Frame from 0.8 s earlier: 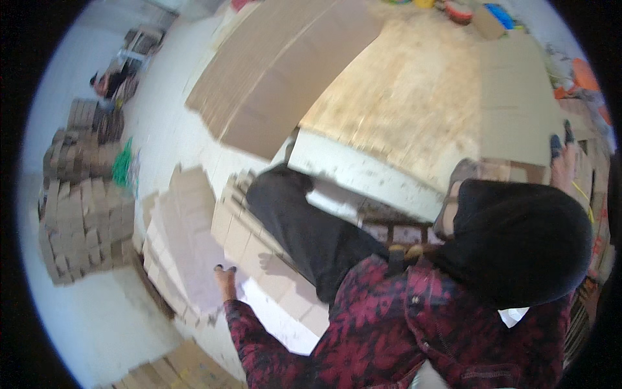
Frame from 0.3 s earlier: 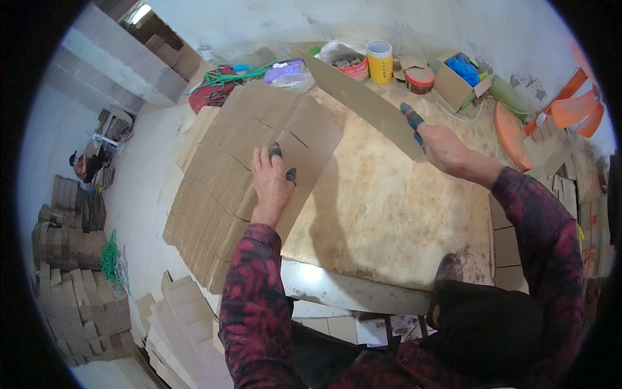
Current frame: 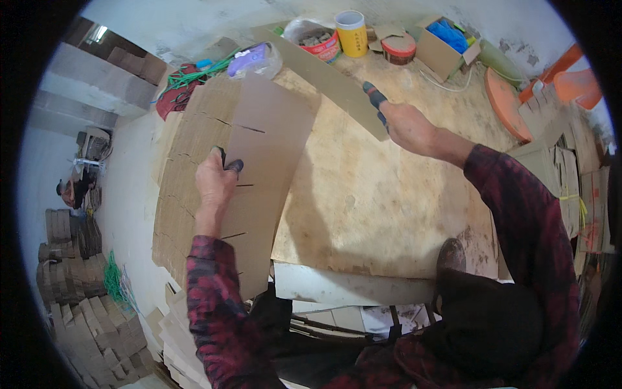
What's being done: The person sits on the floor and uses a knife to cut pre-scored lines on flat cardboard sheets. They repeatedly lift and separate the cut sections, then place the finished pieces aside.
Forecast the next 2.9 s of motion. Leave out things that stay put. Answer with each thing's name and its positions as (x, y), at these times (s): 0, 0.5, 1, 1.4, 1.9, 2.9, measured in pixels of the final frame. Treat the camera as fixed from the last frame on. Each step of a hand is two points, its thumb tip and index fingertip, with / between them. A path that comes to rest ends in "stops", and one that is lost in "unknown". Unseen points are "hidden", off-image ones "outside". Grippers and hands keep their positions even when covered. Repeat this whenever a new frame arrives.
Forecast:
slotted cardboard sheet: (328, 83) (326, 81) (332, 76) (334, 88) (377, 93) (384, 141)
slotted cardboard sheet: (267, 175) (253, 180) (273, 180) (320, 187) (354, 180) (329, 234)
slotted cardboard sheet: hidden hidden hidden (267, 189) (267, 189) (282, 201)
left hand: (239, 165)/(224, 163) (218, 159)/(223, 160) (241, 165)/(241, 163) (312, 181)/(309, 178) (359, 164)/(354, 160) (270, 189)/(260, 184)
right hand: (388, 120)/(387, 116) (391, 119)/(386, 113) (406, 122)/(399, 114) (421, 140)/(405, 119) (442, 168)/(433, 157) (401, 133)/(396, 124)

